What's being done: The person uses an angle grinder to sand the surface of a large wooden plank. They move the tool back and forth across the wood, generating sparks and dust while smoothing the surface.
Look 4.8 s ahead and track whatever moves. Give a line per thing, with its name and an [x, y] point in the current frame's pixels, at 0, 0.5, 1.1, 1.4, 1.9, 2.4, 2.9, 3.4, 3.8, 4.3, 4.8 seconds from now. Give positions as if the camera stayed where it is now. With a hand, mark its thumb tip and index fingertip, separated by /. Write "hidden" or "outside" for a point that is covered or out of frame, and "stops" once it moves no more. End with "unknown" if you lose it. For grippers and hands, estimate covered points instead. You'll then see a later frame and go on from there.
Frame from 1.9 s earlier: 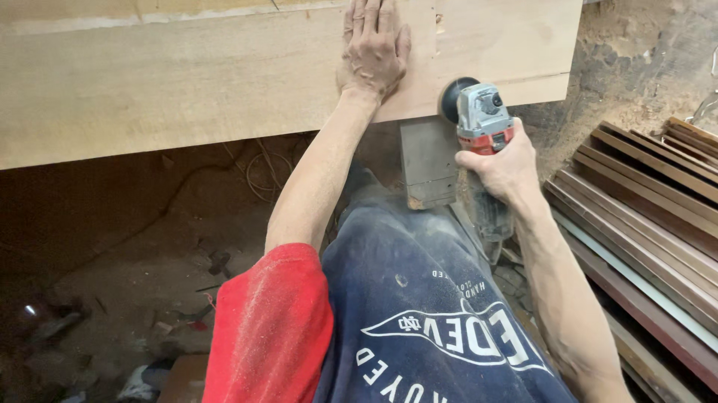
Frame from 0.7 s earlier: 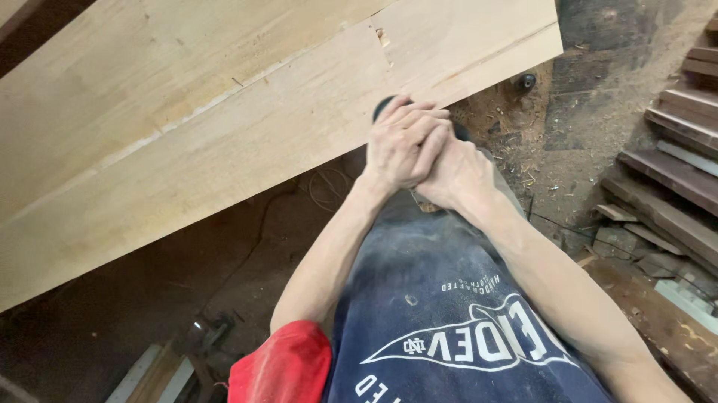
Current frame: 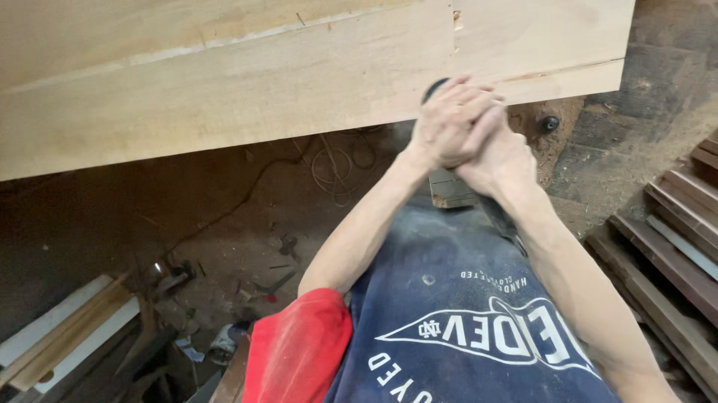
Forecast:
gray and red angle grinder: [473, 151] [534, 119] [445, 54] [587, 43] [569, 34] [509, 112] [349, 151] [552, 150] [458, 164] [327, 140] [412, 124]
left hand: [497, 112]/[501, 102] [400, 86]/[379, 48] [408, 88]/[380, 40] [423, 76]/[391, 21] [433, 70]/[399, 14] [366, 121]/[338, 86] [350, 149]/[350, 119] [351, 184]/[350, 172] [345, 173]/[343, 162] [286, 63]/[279, 30] [306, 70]/[297, 25]
right hand: [450, 154]/[487, 129] [506, 130]/[553, 100] [424, 70]/[468, 27] [557, 48]/[618, 16] [533, 32]/[578, 5] [475, 119]/[523, 87] [336, 149]/[354, 121] [523, 147]/[579, 124] [433, 168]/[483, 137] [302, 139]/[352, 112] [384, 121]/[443, 108]

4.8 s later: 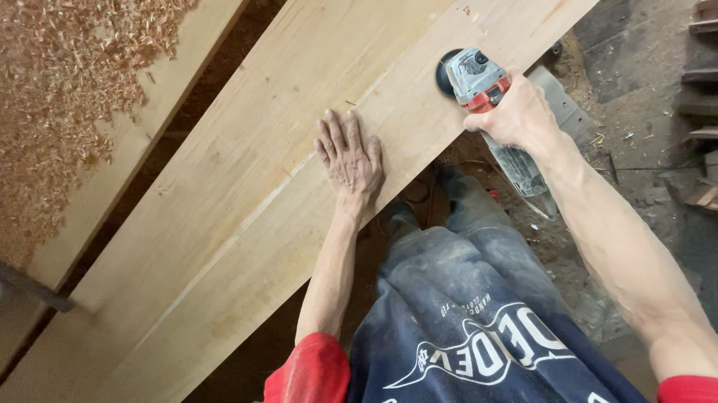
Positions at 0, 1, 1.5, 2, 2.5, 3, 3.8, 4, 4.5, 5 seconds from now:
gray and red angle grinder: [494, 112] [539, 40] [464, 55] [347, 161] [461, 51] [325, 138] outside outside outside outside
left hand: [374, 139]/[348, 112] [372, 137]/[350, 110] [370, 130]/[337, 106] [292, 181]/[258, 176] [301, 175]/[262, 168] [298, 176]/[260, 173] [369, 87]/[319, 68] [368, 85]/[318, 67] [366, 89]/[320, 72] [367, 83]/[320, 65]
right hand: [470, 126]/[508, 82] [508, 52]/[536, 28] [438, 71]/[450, 49] [331, 179]/[338, 132] [438, 68]/[450, 33] [313, 156]/[324, 109] outside outside outside outside

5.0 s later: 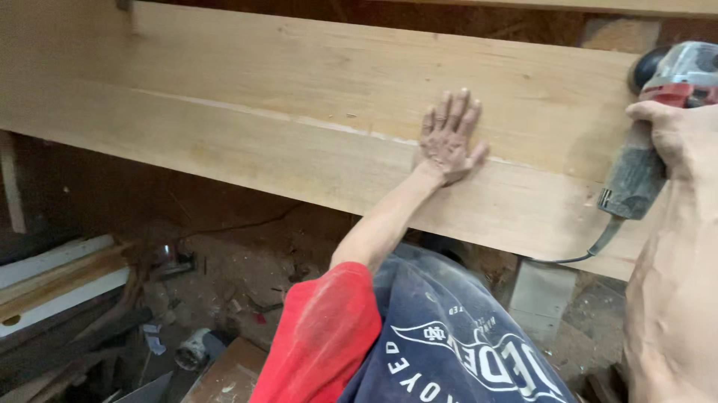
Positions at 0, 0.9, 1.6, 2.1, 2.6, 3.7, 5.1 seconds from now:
gray and red angle grinder: [662, 123] [266, 82] [476, 196] [504, 222] [602, 228] [254, 133] [255, 51]
left hand: [484, 148]/[476, 101] [266, 107]/[240, 80] [363, 127]/[359, 85] [408, 167]/[412, 125] [430, 180]/[439, 135] [203, 118]/[178, 91] [250, 79]/[224, 41]
right hand: [636, 110]/[662, 100] [249, 85]/[282, 58] [455, 184]/[488, 190] [486, 211]/[522, 218] [586, 210]/[604, 221] [233, 135]/[271, 117] [234, 52]/[272, 32]

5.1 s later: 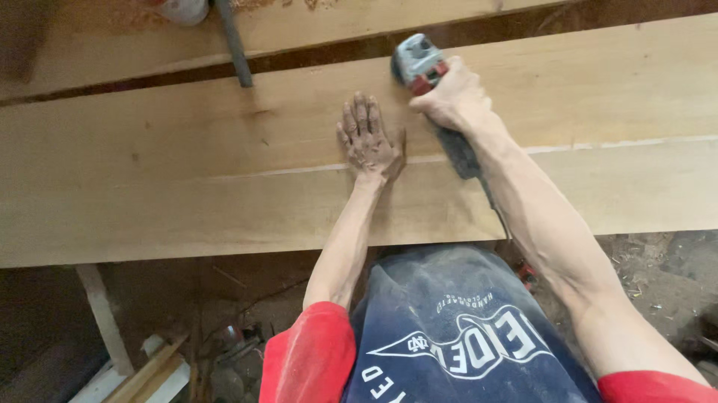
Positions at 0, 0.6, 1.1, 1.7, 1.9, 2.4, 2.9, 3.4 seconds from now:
gray and red angle grinder: [435, 98] [620, 82] [561, 94] [305, 110] [299, 107] [428, 126] [394, 202] [370, 212]
dark flat metal bar: [232, 38] [232, 38] [232, 38] [214, 25] [191, 7] [199, 32] stops
left hand: [402, 130]/[369, 97] [393, 130]/[362, 96] [396, 122]/[367, 95] [244, 77]/[226, 58] [221, 73]/[201, 61] [285, 137]/[284, 127] [274, 157]/[269, 147] [278, 154]/[273, 156]
right hand: [416, 106]/[448, 73] [595, 82]/[623, 59] [551, 92]/[576, 65] [280, 114]/[318, 83] [276, 111]/[314, 84] [403, 114]/[432, 101] [363, 197]/[406, 177] [344, 214]/[383, 187]

